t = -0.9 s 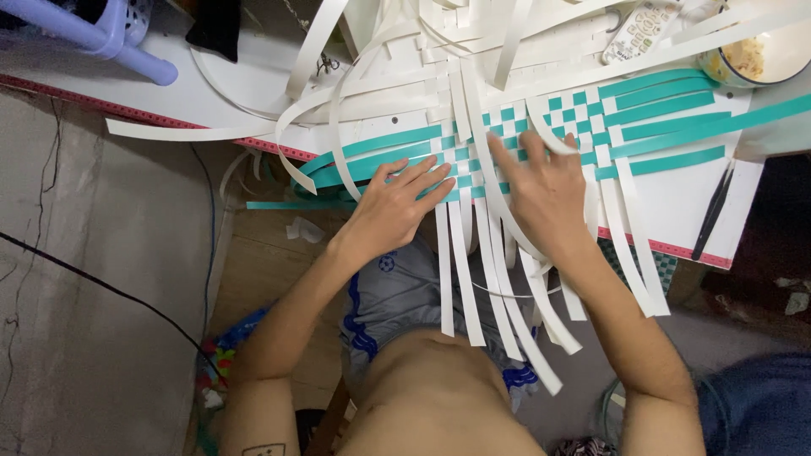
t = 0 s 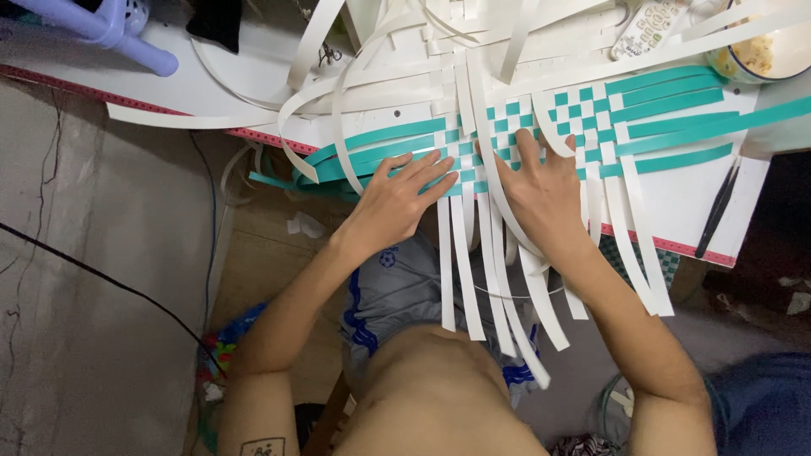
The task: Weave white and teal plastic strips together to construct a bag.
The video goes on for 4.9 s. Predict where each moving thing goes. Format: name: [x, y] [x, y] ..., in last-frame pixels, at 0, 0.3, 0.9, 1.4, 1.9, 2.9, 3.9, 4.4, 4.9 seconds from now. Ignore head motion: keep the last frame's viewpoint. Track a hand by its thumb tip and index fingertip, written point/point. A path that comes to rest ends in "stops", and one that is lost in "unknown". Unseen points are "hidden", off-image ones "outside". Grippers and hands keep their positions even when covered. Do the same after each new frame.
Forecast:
long teal plastic strip: [479, 187] [479, 187] [479, 187] [450, 192] [450, 192] [443, 196] [439, 219] [453, 240] [455, 242]
white plastic strip: [445, 243] [445, 243] [445, 243] [445, 243] [445, 243] [445, 243] [445, 243] [449, 249] [490, 199]
left hand: [424, 192]/[457, 177] [425, 192]/[456, 178] [427, 192]/[456, 179] [433, 196]/[444, 167] [432, 196]/[435, 170] [432, 191]/[437, 169] [448, 186]/[457, 165] [454, 191]/[451, 163] [465, 206]/[447, 166]
right hand: [511, 156]/[493, 144] [510, 158]/[494, 148] [498, 173]/[465, 151] [474, 178]/[444, 153] [488, 169]/[453, 144] [489, 180]/[439, 158] [484, 213]/[450, 211] [478, 215]/[457, 210] [477, 213]/[457, 205]

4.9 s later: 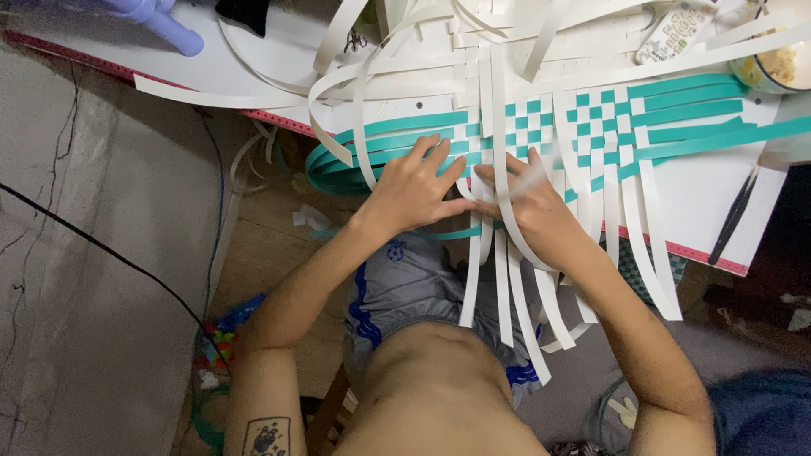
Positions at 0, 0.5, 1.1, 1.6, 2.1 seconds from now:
long teal plastic strip: [469, 233] [478, 224] [476, 187] stops
white plastic strip: [507, 193] [463, 240] stops
left hand: [478, 200]/[462, 160] [454, 249]/[474, 168] [450, 190]/[461, 174] stops
right hand: [489, 209]/[469, 199] [481, 224]/[467, 179] [495, 204]/[486, 179] [497, 196]/[500, 190] [503, 198]/[502, 191]

